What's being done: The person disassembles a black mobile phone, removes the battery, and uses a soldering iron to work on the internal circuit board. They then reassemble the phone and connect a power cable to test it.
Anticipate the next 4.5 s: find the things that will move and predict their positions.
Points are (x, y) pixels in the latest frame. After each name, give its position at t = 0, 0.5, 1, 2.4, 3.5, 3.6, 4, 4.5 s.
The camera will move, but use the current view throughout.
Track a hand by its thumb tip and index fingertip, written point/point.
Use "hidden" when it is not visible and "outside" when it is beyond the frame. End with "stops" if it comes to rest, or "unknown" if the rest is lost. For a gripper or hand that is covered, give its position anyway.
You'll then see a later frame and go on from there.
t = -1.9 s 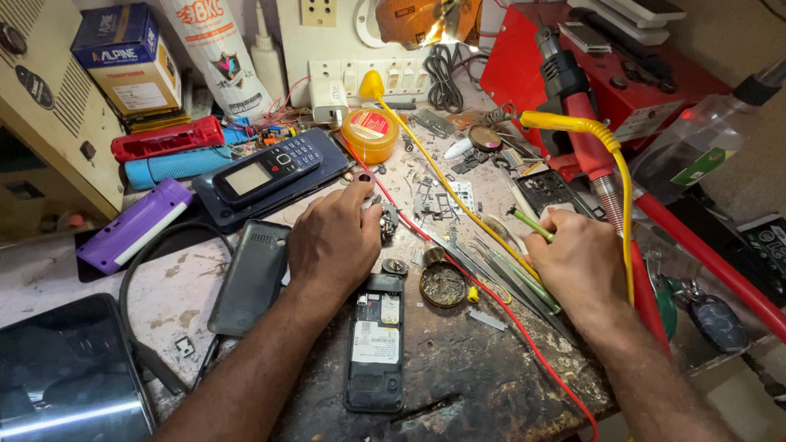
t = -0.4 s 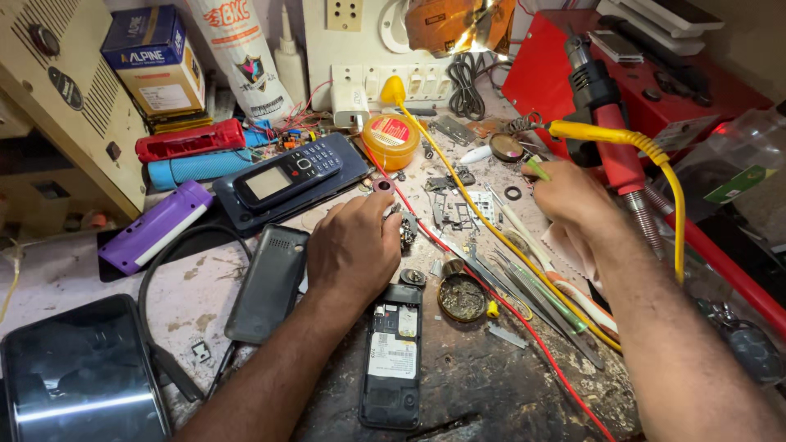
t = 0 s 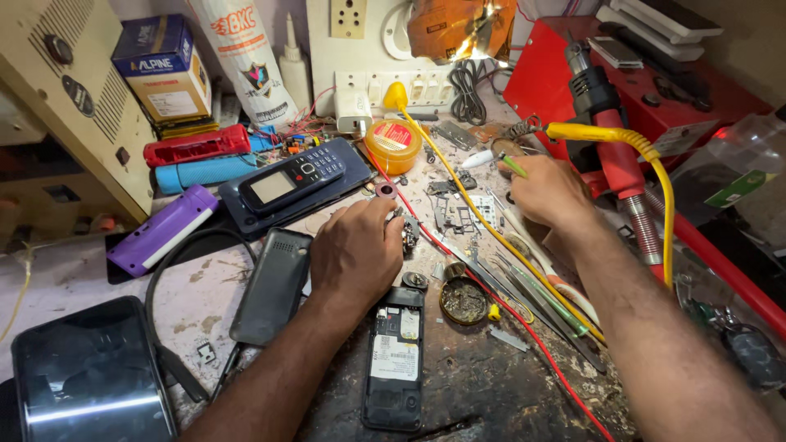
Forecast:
green-handled screwdriver: (515, 166) (502, 154) (598, 276) (584, 290) (547, 286) (561, 277) (483, 235) (501, 264)
bunch of metal tweezers and tools: (532, 296) (532, 296) (532, 296) (532, 296) (508, 290) (506, 286) (470, 263) (466, 264)
left hand: (401, 222)/(390, 211) (400, 220)/(390, 212) (402, 220)/(392, 211) (406, 224)/(395, 212) (406, 222)/(395, 207) (406, 221)/(395, 205) (417, 256)/(438, 235) (419, 254)/(422, 242)
right hand: (518, 174)/(502, 164) (494, 164)/(478, 152) (590, 281)/(597, 253) (571, 297)/(579, 282) (540, 292)/(547, 281) (549, 284)/(557, 277) (470, 245)/(486, 238) (491, 273)/(501, 267)

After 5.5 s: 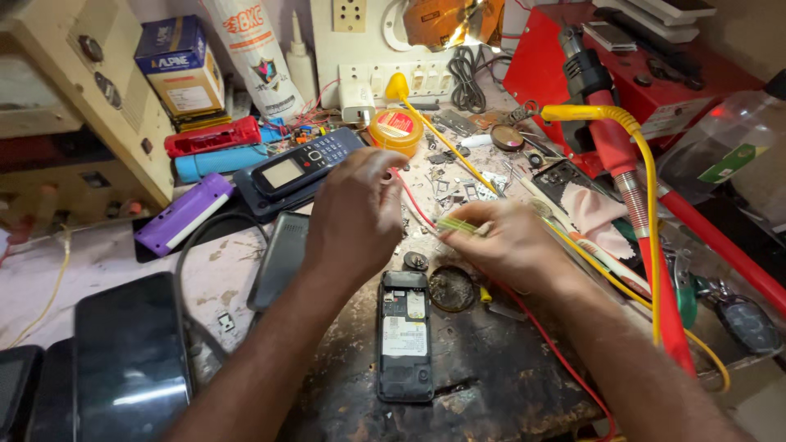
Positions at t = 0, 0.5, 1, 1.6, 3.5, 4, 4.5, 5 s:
black keypad phone: (404, 335) (404, 335) (413, 325) (368, 297) (382, 226) (344, 228) (344, 227) (354, 229)
red charging cable: (526, 309) (526, 309) (526, 309) (526, 309) (526, 309) (611, 338) (570, 323) (576, 306)
green-handled screwdriver: (459, 226) (434, 231) (496, 208) (503, 217) stops
bunch of metal tweezers and tools: (484, 230) (535, 234) (541, 234) (547, 235) stops
left hand: (397, 182)/(401, 162) (380, 165)/(378, 151) (466, 375)/(383, 294) (377, 340)/(332, 277) (405, 256)/(365, 219) (252, 163)/(331, 173) (248, 184)/(321, 180) (259, 188)/(329, 189)
right hand: (443, 240)/(445, 233) (429, 239)/(424, 223) (508, 218)/(508, 200) (574, 290)/(579, 271) (683, 423)/(688, 399) (431, 267)/(420, 248) (431, 272)/(422, 258) (419, 285)/(422, 266)

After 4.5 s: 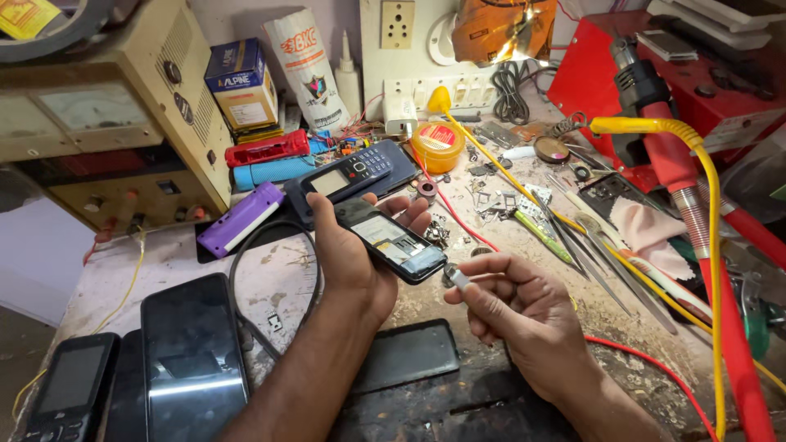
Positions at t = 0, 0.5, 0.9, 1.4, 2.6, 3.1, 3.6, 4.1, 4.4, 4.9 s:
black keypad phone: (388, 241) (397, 243) (397, 245) (399, 209) (420, 205) (434, 212) stops
white and yellow phone battery: (393, 272) (393, 272) (393, 272) (393, 272) (492, 193) (498, 200) stops
red charging cable: (626, 350) (630, 334) (631, 320) (644, 356) (494, 317) stops
left hand: (304, 198)/(370, 196) (314, 202)/(377, 204) (312, 200)/(365, 200) (386, 176)/(380, 174) (404, 196)/(407, 184) (415, 206)/(424, 188) stops
right hand: (474, 290)/(465, 275) (462, 302)/(465, 282) (461, 299)/(465, 284) (459, 280)/(450, 282) (509, 169)/(493, 162) (514, 175)/(494, 171) stops

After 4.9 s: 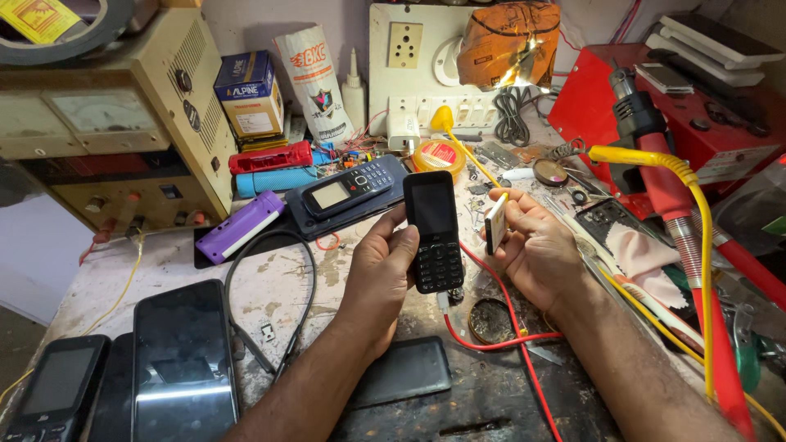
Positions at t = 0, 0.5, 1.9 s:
black keypad phone: (434, 232) (434, 232) (388, 192)
white and yellow phone battery: (496, 223) (497, 224) (483, 280)
red charging cable: (489, 346) (489, 348) (520, 350)
left hand: (415, 228)/(421, 208) (416, 230)/(421, 207) (378, 209)/(380, 189)
right hand: (514, 199)/(494, 194) (515, 200)/(495, 194) (440, 258)/(438, 265)

